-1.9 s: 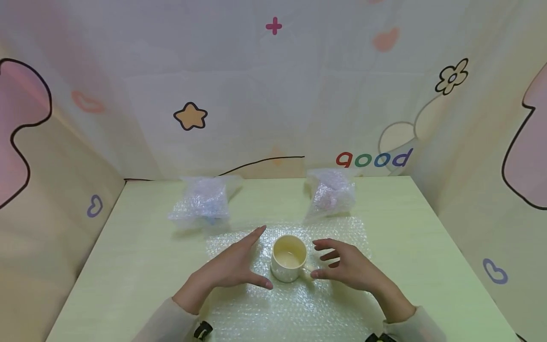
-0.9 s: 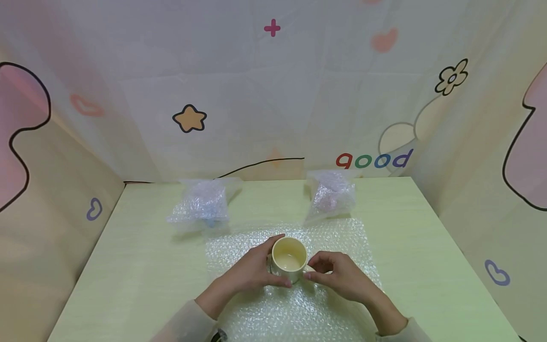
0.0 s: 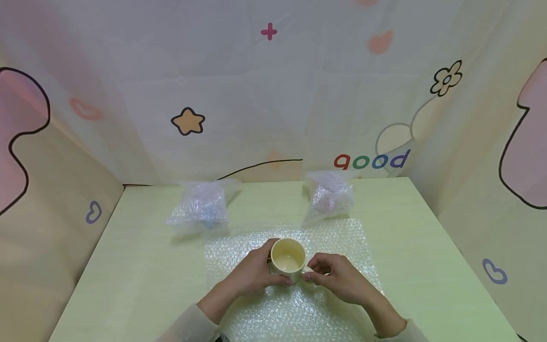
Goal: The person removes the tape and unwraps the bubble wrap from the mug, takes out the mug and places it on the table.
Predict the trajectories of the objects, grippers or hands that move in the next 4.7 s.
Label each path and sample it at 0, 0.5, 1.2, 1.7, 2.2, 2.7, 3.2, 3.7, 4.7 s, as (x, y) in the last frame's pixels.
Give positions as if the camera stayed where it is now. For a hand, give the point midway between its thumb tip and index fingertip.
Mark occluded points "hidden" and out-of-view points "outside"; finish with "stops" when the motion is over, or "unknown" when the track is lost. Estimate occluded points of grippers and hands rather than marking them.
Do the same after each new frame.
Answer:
pale yellow mug: (288, 261) (288, 260) (284, 253) (279, 230) (275, 206) (274, 193) (269, 187) stops
left hand: (292, 257) (292, 256) (288, 249) (283, 228) (280, 206) (278, 193) (272, 186) stops
right hand: (306, 270) (306, 269) (304, 262) (298, 239) (294, 212) (291, 195) (286, 184) stops

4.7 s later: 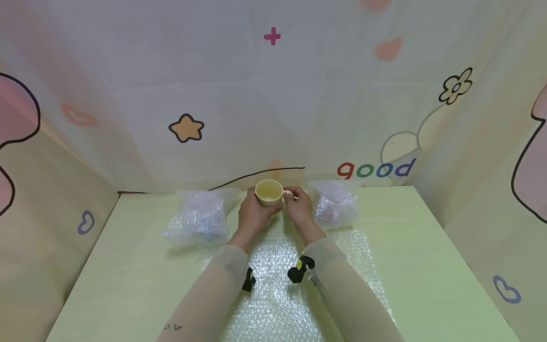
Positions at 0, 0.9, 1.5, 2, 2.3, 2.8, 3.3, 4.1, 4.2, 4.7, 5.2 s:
left hand: (273, 194) (269, 190) (259, 187) (237, 194) (216, 197) (186, 197) (193, 204) (198, 205) (198, 204) (192, 197) (195, 199)
right hand: (287, 190) (289, 183) (285, 183) (268, 198) (256, 204) (241, 210) (229, 212) (226, 213) (225, 213) (223, 208) (231, 212)

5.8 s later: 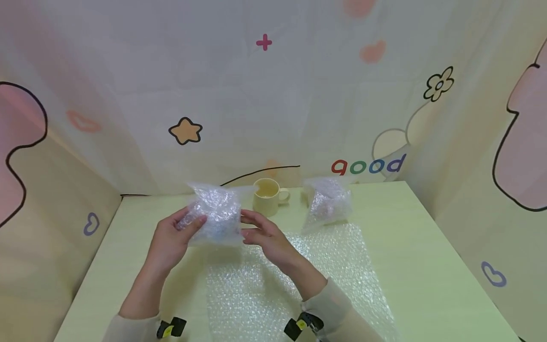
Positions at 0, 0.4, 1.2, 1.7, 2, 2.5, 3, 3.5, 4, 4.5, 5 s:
bubble-wrapped blue mug: (216, 214) (229, 221) (254, 230) (267, 237) (272, 239) (281, 247) (285, 254) (286, 260) stops
left hand: (209, 208) (218, 215) (245, 236) (258, 245) (263, 248) (272, 258) (276, 265) (277, 273) (276, 276) (270, 277) (263, 261)
right hand: (246, 218) (255, 224) (279, 230) (294, 239) (298, 240) (305, 250) (310, 256) (309, 260) (308, 263) stops

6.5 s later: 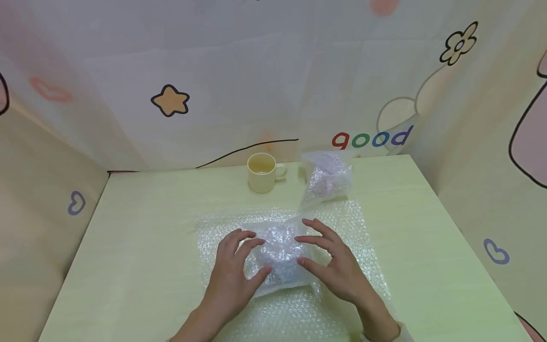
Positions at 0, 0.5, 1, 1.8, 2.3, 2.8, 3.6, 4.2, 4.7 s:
right hand: (298, 245) (297, 244) (295, 241) (293, 232) (293, 232) (293, 233) (289, 239) (291, 236) (292, 232)

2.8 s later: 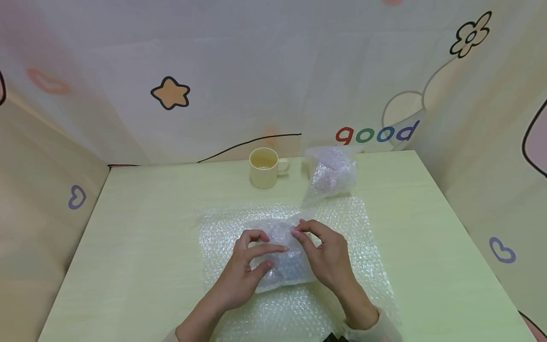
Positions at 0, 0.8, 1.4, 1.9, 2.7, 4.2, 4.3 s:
left hand: (284, 252) (279, 257) (279, 254) (273, 247) (268, 219) (265, 185) (264, 184)
right hand: (295, 230) (291, 236) (293, 233) (294, 229) (297, 229) (309, 324) (309, 326)

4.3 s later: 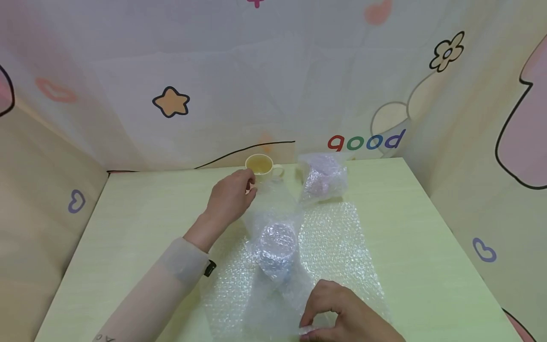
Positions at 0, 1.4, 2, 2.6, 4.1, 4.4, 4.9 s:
left hand: (259, 188) (275, 196) (275, 199) (279, 200) (279, 249) stops
right hand: (302, 320) (291, 328) (291, 326) (290, 313) (278, 264) stops

